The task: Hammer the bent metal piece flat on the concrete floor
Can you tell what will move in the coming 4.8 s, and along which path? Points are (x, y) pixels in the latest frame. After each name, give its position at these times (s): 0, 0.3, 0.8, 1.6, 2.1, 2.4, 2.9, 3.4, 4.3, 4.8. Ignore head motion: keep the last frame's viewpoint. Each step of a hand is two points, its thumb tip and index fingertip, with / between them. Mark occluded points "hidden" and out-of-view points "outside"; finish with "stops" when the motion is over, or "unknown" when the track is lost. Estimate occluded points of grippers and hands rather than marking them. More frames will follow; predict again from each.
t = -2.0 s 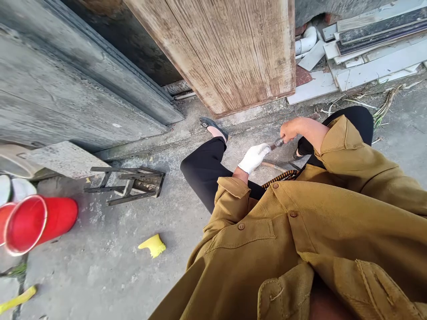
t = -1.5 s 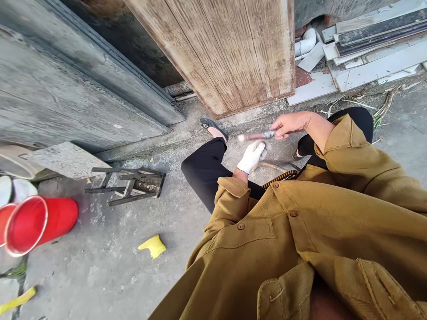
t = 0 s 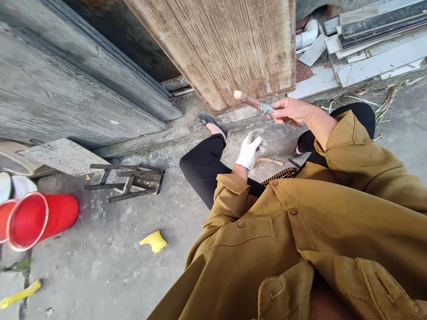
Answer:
left hand: (265, 135)/(263, 132) (263, 137)/(266, 136) (254, 132)/(256, 133) (248, 132)/(249, 134) (250, 134)/(251, 134) (254, 132)/(253, 134) (253, 129)/(252, 133) (257, 133)/(257, 136) (267, 143)/(262, 129) (264, 137)/(262, 131)
right hand: (266, 118)/(270, 118) (264, 119)/(262, 122) (263, 115)/(267, 118) (264, 107)/(267, 109) (263, 119)/(264, 118) (260, 122)/(262, 120) (259, 124)/(262, 123) (255, 119)/(259, 120) (261, 109)/(261, 113) (263, 106)/(261, 109)

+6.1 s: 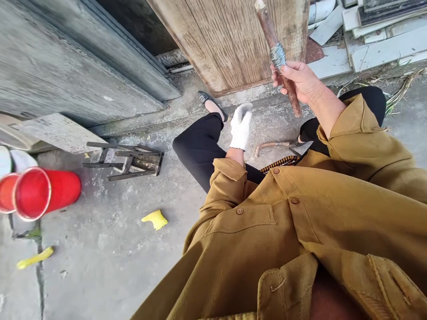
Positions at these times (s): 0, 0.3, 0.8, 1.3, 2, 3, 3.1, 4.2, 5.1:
wooden stick wrapped with wire: (278, 58) (272, 62) (283, 15) (284, 6) (268, 35) (286, 120) (285, 123) (267, 88) (280, 52)
left hand: (253, 109)/(253, 108) (270, 97)/(271, 102) (267, 97)/(273, 98) (264, 86)/(268, 97) (251, 92)/(253, 95) (263, 107)/(260, 112) (262, 106)/(259, 112) (264, 103)/(262, 108) (269, 101)/(267, 96)
right hand: (276, 68)/(272, 70) (270, 74)/(274, 75) (280, 12)/(274, 32) (280, 9)/(277, 24) (262, 33)/(266, 49) (293, 118)/(293, 117) (292, 120)/(293, 119) (269, 94)/(270, 94) (272, 50)/(275, 58)

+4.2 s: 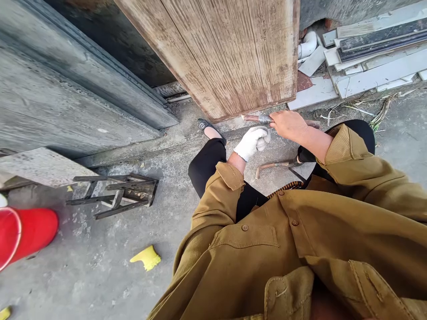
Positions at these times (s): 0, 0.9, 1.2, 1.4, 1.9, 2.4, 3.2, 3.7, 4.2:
wooden stick wrapped with wire: (268, 119) (281, 93) (280, 92) (281, 92) (283, 93) (288, 87) (281, 148) (280, 120) (273, 95)
bent rusty-brown rod: (273, 164) (273, 164) (273, 164) (273, 164) (270, 161) (269, 160) (259, 169) (261, 161) (257, 166)
left hand: (268, 135)/(267, 140) (272, 131)/(270, 128) (272, 133)/(272, 131) (273, 135)/(274, 133) (264, 132)/(267, 131) (263, 135)/(265, 136) (246, 133)/(251, 134) (267, 144)/(268, 146) (265, 143)/(264, 144)
right hand: (271, 125)/(271, 123) (273, 92)/(276, 97) (273, 93)/(276, 97) (273, 93)/(279, 99) (274, 90)/(280, 100) (280, 84)/(281, 96) (289, 154)/(286, 154) (282, 127)/(286, 126) (270, 99)/(277, 108)

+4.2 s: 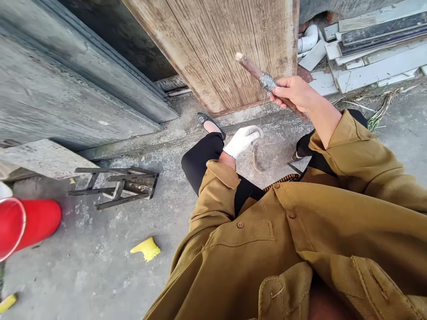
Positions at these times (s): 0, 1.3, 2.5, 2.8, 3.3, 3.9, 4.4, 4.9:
wooden stick wrapped with wire: (270, 84) (264, 137) (274, 72) (270, 118) (275, 58) (266, 125) (277, 68) (263, 117)
bent rusty-brown rod: (255, 160) (246, 143) (248, 148) (247, 143) (252, 138) (253, 146) (249, 149) (241, 142)
left hand: (262, 135)/(262, 137) (247, 123)/(247, 125) (265, 120)/(262, 127) (254, 111)/(252, 117) (256, 110)/(255, 115) (254, 109)/(251, 113) (255, 109)/(253, 117) (243, 87)/(243, 96)
right hand: (267, 89)/(274, 98) (258, 119)/(268, 121) (275, 81)/(275, 87) (276, 115)/(279, 117) (272, 72)/(278, 80) (270, 121)/(273, 119) (278, 77)/(281, 80) (272, 118)/(270, 119)

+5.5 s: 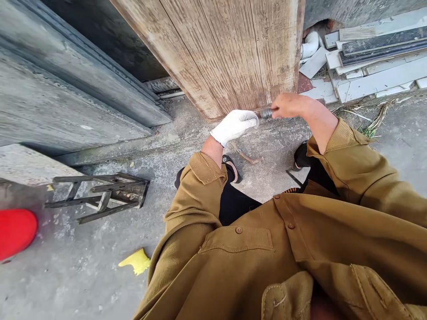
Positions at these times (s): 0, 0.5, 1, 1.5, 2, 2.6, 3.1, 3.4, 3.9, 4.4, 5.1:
wooden stick wrapped with wire: (268, 113) (267, 82) (273, 117) (271, 82) (272, 142) (276, 96) (274, 107) (280, 74) (275, 144) (277, 86) (269, 127)
bent rusty-brown rod: (246, 157) (244, 157) (249, 157) (251, 157) (253, 161) (253, 160) (249, 155) (252, 157) stops
left hand: (257, 124)/(257, 127) (256, 116)/(254, 120) (260, 119)/(256, 123) (263, 122)/(261, 125) (259, 128)/(258, 130) (264, 124)/(259, 131) (257, 116)/(255, 121) (270, 132)/(265, 137) (264, 125)/(259, 133) (271, 137)/(268, 144) (260, 114)/(256, 126)
right hand: (272, 118)/(277, 118) (271, 94)/(274, 99) (279, 119)/(284, 120) (275, 90)/(278, 97) (280, 140)/(285, 140) (279, 104)/(283, 105) (277, 107)/(280, 108) (280, 83)/(283, 89) (283, 143)/(289, 142) (280, 95)/(284, 99) (273, 132)/(279, 132)

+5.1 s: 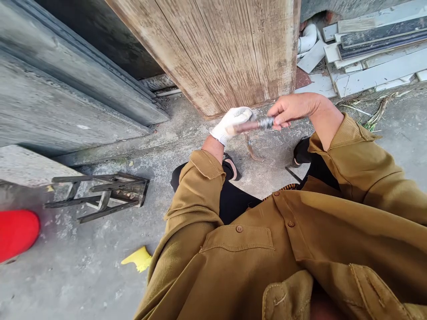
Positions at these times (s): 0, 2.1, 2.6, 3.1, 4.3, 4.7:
wooden stick wrapped with wire: (266, 123) (274, 72) (275, 96) hidden (276, 82) (271, 109)
left hand: (257, 109)/(254, 122) (260, 117)/(257, 129) (257, 112)/(253, 126) (256, 112)/(251, 124) (267, 123)/(260, 134) (265, 123)/(257, 133)
right hand: (270, 128)/(277, 128) (277, 90)/(274, 92) (281, 100)/(284, 100) unknown

